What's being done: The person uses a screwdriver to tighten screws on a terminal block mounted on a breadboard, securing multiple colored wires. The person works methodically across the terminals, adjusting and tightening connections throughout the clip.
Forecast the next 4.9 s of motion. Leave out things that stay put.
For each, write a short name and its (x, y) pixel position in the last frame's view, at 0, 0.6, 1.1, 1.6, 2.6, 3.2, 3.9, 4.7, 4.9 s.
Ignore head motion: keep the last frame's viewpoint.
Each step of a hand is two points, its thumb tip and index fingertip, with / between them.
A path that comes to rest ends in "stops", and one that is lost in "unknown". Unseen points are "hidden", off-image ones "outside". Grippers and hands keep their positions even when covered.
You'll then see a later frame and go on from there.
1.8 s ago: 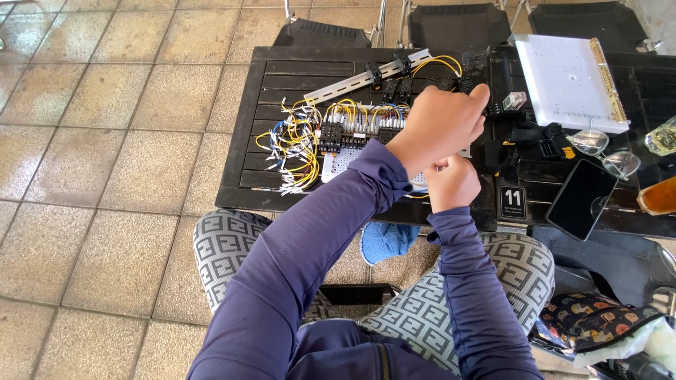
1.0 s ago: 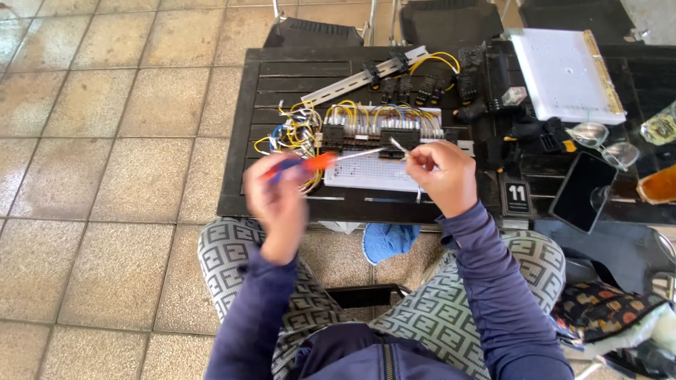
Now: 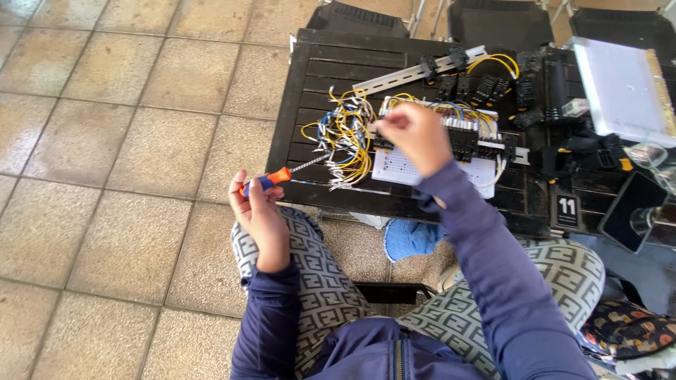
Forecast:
orange and blue screwdriver: (280, 176) (407, 172) (533, 116) hidden hidden hidden (560, 130) (291, 164) (295, 163)
white jumper wire: (491, 182) (468, 186) (472, 184) (469, 184) (472, 188) (471, 190) (455, 213) hidden hidden
left hand: (252, 183)/(243, 174) (395, 160)/(386, 140) (546, 120)/(560, 89) (572, 135)/(601, 119) (561, 126)/(592, 93) (566, 141)/(601, 128) (560, 117)/(573, 82) (265, 158)/(268, 149) (271, 156)/(274, 147)
right hand: (375, 125)/(384, 120) (486, 172)/(493, 177) (482, 173)/(483, 181) (484, 175)/(484, 182) (491, 175)/(489, 188) (493, 176)/(487, 174) (488, 193)/(496, 210) (345, 139)/(358, 134) (368, 123)/(375, 118)

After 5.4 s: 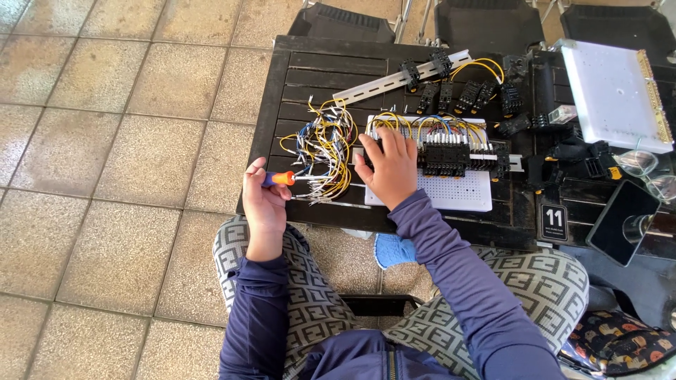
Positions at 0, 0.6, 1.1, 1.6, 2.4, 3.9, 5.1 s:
orange and blue screwdriver: (285, 178) (267, 158) (265, 181) (270, 181) (280, 182) (271, 188) (342, 182)
blue jumper wire: hidden hidden hidden hidden (357, 138) (366, 161) (369, 207)
left hand: (260, 173)/(262, 161) (249, 171)/(257, 164) (253, 170)/(261, 151) (257, 168)/(274, 156) (272, 167)/(288, 160) (261, 175)/(278, 169) (366, 185)/(360, 178)
right hand: (358, 153)/(362, 137) (356, 153)/(365, 137) (325, 163)/(332, 158) (310, 152)/(316, 151) (355, 132)/(357, 129) (377, 178)/(381, 172) (375, 209)/(377, 213)

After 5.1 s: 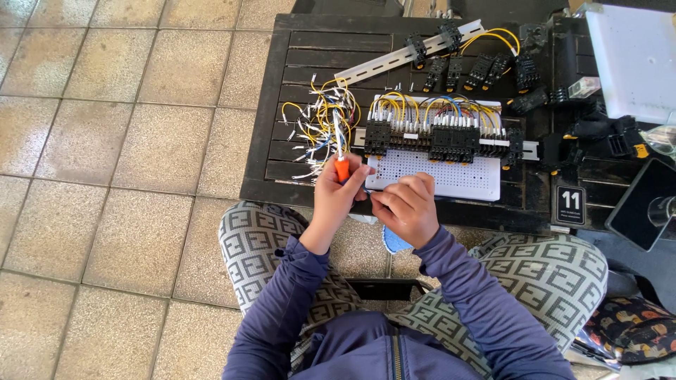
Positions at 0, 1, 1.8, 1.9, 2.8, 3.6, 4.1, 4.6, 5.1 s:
orange and blue screwdriver: (341, 166) (384, 173) (389, 169) (386, 169) (371, 165) (378, 175) (356, 164) (353, 163) (299, 141)
blue jumper wire: (369, 191) (432, 187) (417, 180) (417, 178) (404, 182) (408, 193) (390, 188) (382, 184) (377, 183)
left hand: (366, 169)/(359, 162) (406, 174)/(406, 174) (412, 171)/(411, 173) (409, 169)/(409, 170) (401, 162)/(386, 159) (410, 171)/(397, 160) (387, 166)/(380, 151) (374, 155)/(371, 146) (314, 144)/(298, 123)
right hand: (374, 194)/(375, 198) (450, 174)/(447, 165) (422, 176)/(419, 174) (422, 175)/(420, 171) (407, 183)/(409, 184) (412, 174)/(414, 171) (417, 169)/(432, 150) (376, 174)/(379, 174) (371, 170)/(373, 174)

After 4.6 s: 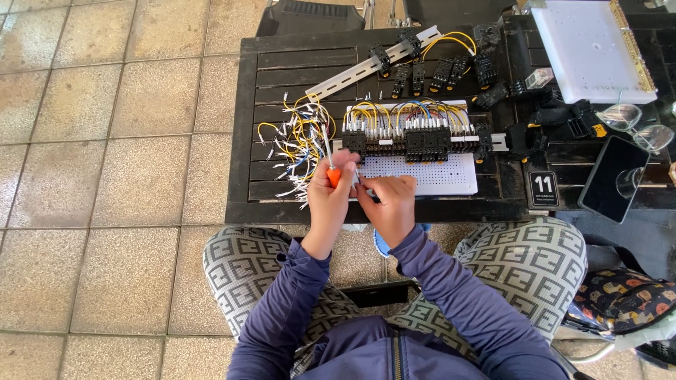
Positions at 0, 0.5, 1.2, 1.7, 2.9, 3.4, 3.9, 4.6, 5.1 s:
orange and blue screwdriver: (334, 174) (278, 159) (288, 156) (294, 153) (295, 153) (311, 152) (321, 133) (346, 145) (330, 137)
blue jumper wire: (364, 191) (359, 190) (352, 188) stops
left hand: (353, 164)/(349, 155) (293, 161)/(275, 142) (300, 172)/(282, 142) (302, 170)/(278, 136) (303, 167)/(276, 135) (300, 170)/(287, 148) (329, 138)/(316, 111) (347, 148)/(365, 131) (345, 130)/(340, 113)

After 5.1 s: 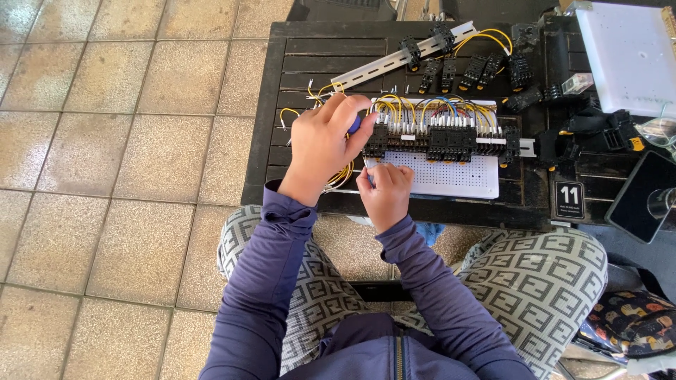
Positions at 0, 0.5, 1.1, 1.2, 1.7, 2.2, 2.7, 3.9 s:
orange and blue screwdriver: (357, 125) (372, 134) (361, 129) (360, 129) (361, 127) stops
left hand: (372, 118)/(370, 101) (387, 129)/(385, 107) (365, 126)/(376, 85) (367, 123)/(379, 84) (372, 121)/(381, 86) (366, 120)/(373, 84) (366, 119)/(375, 85) (370, 116)/(371, 85)

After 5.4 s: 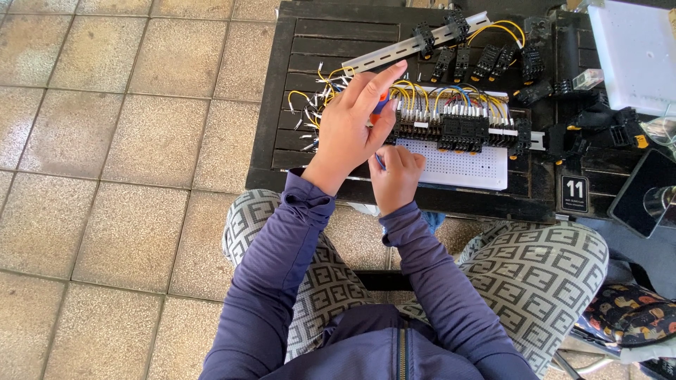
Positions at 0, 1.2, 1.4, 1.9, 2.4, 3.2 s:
orange and blue screwdriver: (379, 107) (393, 100) (383, 107) (383, 102) (385, 95) (390, 102)
blue jumper wire: (379, 161) (381, 162) (381, 159) (387, 175) (386, 175) (398, 169)
right hand: (382, 152)/(379, 162) (378, 150)/(380, 155) (374, 149)/(379, 152) (406, 158)/(420, 168) (399, 160)/(406, 166) (414, 150)/(418, 149)

